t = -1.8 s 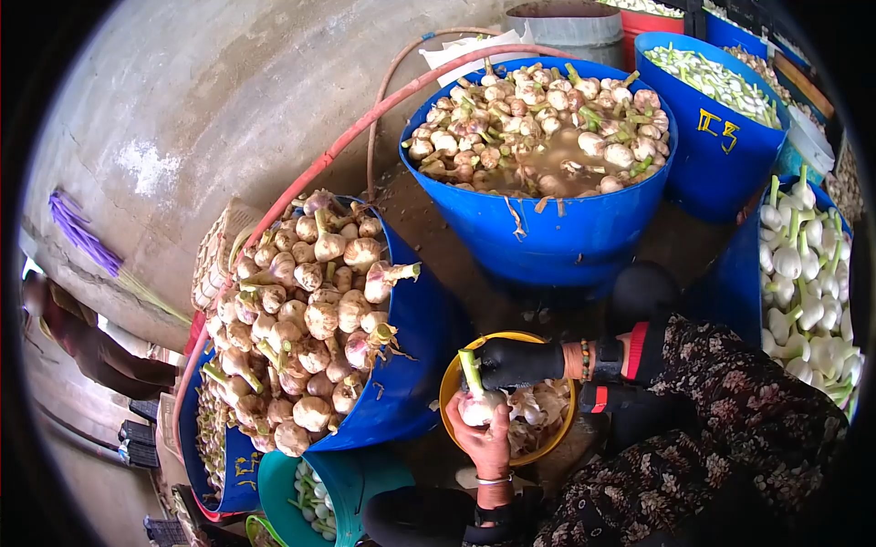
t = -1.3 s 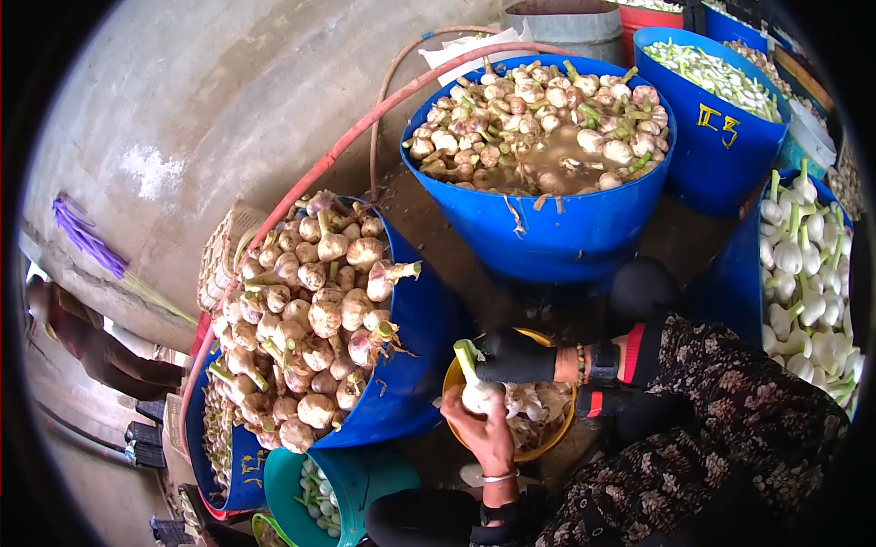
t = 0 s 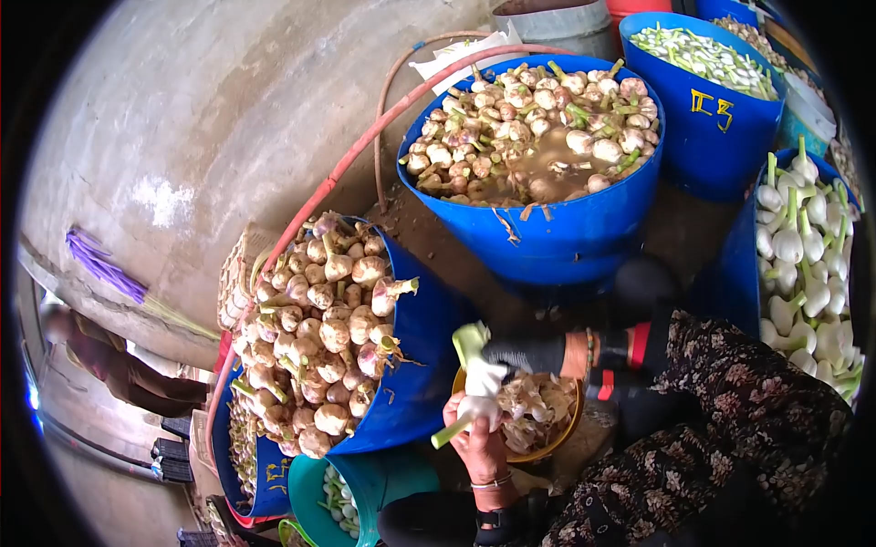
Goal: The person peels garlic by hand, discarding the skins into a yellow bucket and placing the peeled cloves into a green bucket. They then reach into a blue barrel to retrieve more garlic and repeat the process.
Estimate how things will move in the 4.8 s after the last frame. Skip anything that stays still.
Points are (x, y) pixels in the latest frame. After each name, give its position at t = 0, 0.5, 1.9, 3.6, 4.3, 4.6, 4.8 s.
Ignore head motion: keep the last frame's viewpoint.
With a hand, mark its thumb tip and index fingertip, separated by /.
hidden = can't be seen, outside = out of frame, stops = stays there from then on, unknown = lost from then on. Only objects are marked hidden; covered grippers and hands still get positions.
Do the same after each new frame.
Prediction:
garlic bulb with green stem: (478, 412) (463, 417) (453, 416) (426, 448) hidden hidden hidden
garlic bulb with green stem: (606, 150) (606, 150) (606, 150) (606, 150) (606, 150) (606, 150) (592, 185)
left hand: (483, 414)/(462, 394) (488, 424)/(446, 405) (451, 420)/(436, 404) (406, 449)/(409, 424) unknown
right hand: (482, 362)/(481, 372) (490, 406)/(478, 395) (470, 424)/(463, 404) (487, 399)/(480, 386) unknown

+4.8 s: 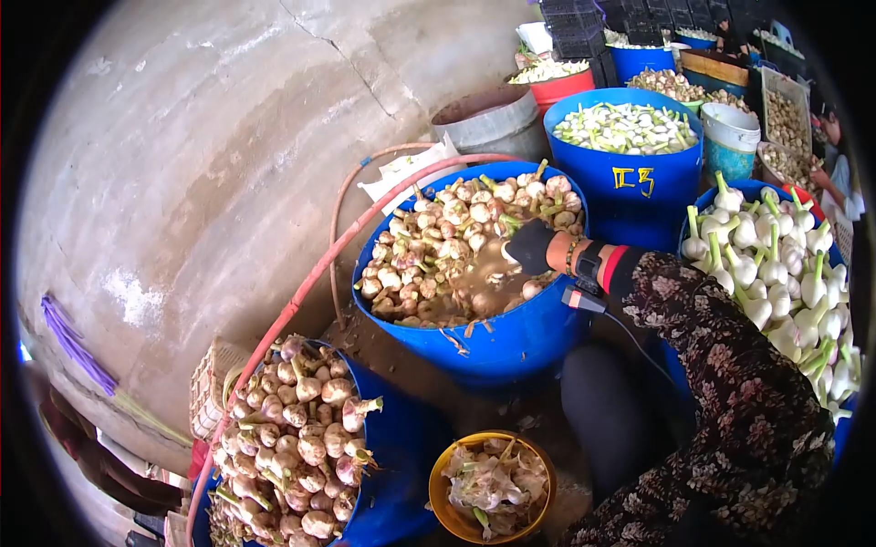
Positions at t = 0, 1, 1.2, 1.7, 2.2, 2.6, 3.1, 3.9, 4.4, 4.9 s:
garlic bulb with green stem: (526, 289) (441, 504) (445, 504) (462, 496) (473, 493) (467, 496) (475, 493) (459, 504) (467, 504) (478, 509)
left hand: outside/(343, 544) (437, 528)/(412, 509) (453, 521)/(412, 508) (460, 500)/(429, 487) (437, 507)/(458, 485) (429, 504)/(465, 487) (451, 505)/(461, 489) (470, 510)/(432, 503) (476, 508)/(446, 495) (454, 508)/(458, 496)
right hand: (527, 261)/(524, 257) (425, 502)/(411, 493) (441, 500)/(423, 494) (458, 481)/(443, 482) (458, 488)/(450, 486) (457, 483)/(458, 478) (460, 483)/(452, 483) (486, 485)/(473, 470) (471, 484)/(468, 482) (480, 508)/(483, 506)

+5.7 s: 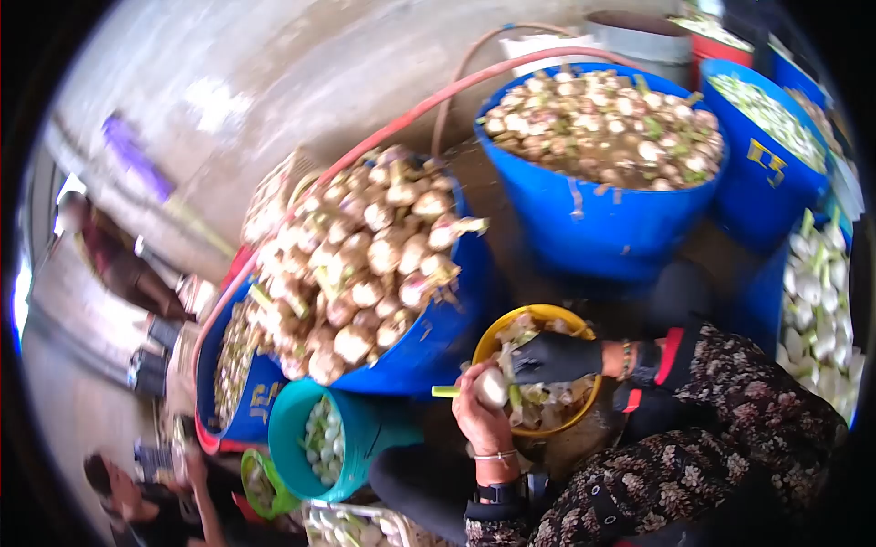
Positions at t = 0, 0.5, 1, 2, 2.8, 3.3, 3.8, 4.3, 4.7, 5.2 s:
large garlic bulb with green stem: (650, 152) (650, 152) (650, 152) (509, 360) (507, 365) (505, 364) (499, 363) (510, 381) (493, 377) (487, 376)

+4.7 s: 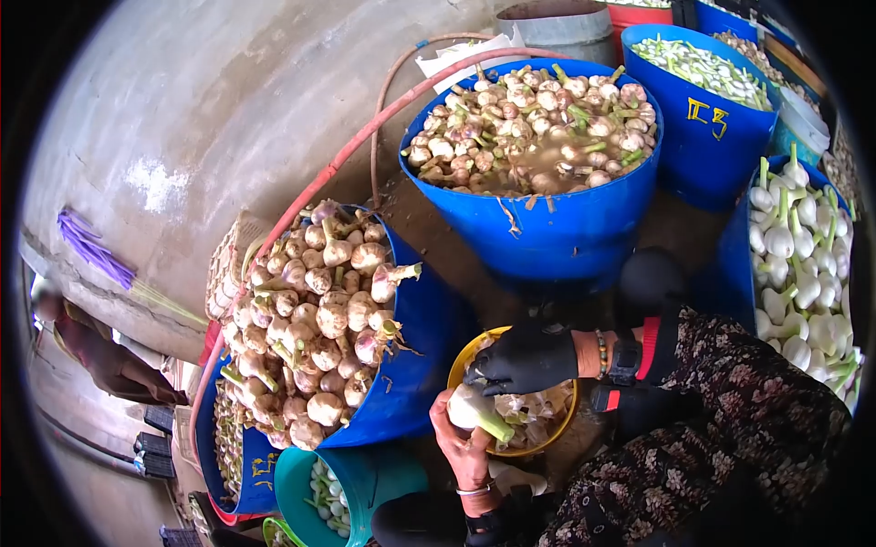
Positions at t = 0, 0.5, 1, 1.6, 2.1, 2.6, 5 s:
large garlic bulb with green stem: (469, 406) (463, 407) (475, 401) (480, 410) (467, 417) (472, 444) hidden
left hand: (489, 419)/(455, 392) (438, 417)/(433, 394) (482, 408)/(455, 396) (450, 407)/(457, 393) (429, 416)/(444, 406) (400, 451)/(425, 403) unknown
right hand: (493, 391)/(484, 378) (494, 398)/(498, 393) (504, 395)/(506, 386) (487, 399)/(477, 390) (481, 416)/(478, 409) (516, 387)/(505, 383) unknown

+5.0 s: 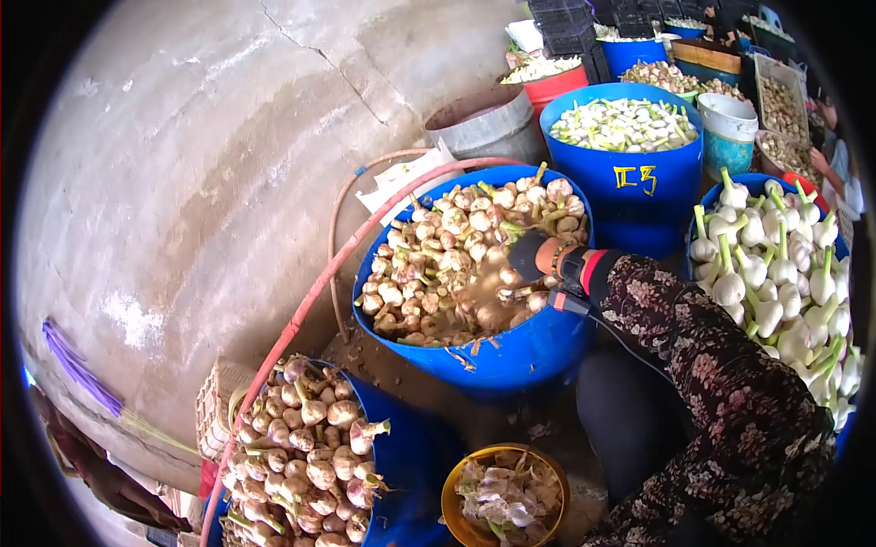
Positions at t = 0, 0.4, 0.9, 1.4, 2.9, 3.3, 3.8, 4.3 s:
small garlic bulb with green stem: hidden (461, 312) (456, 510) (463, 510) (481, 502) (453, 522) (460, 513) (452, 519)

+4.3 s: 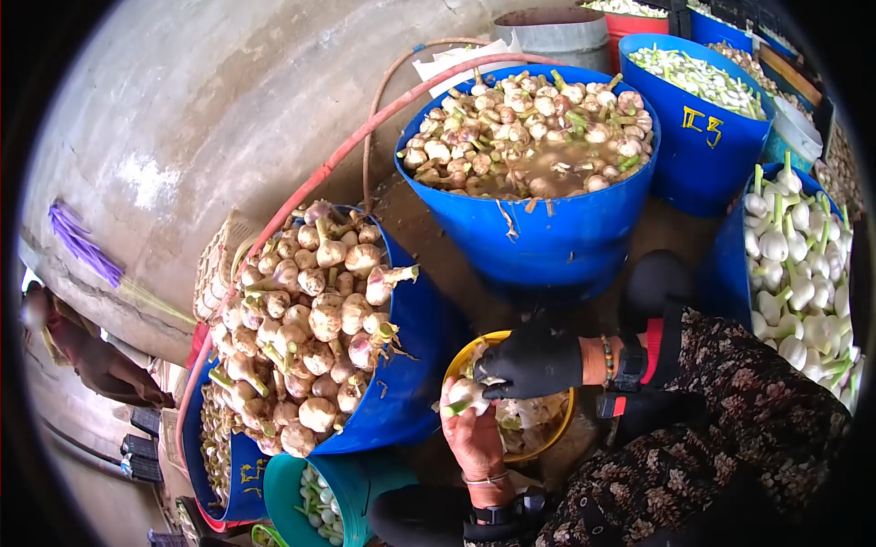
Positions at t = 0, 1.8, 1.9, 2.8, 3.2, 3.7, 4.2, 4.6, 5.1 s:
small garlic bulb with green stem: (468, 395) (410, 445) (405, 445) hidden hidden hidden hidden hidden hidden
garlic bulb with thick green stem: hidden hidden hidden hidden (567, 147) (465, 397) (480, 408) (480, 406) (499, 404)
left hand: (469, 409)/(448, 379) (390, 448)/(399, 430) (384, 448)/(394, 431) unknown

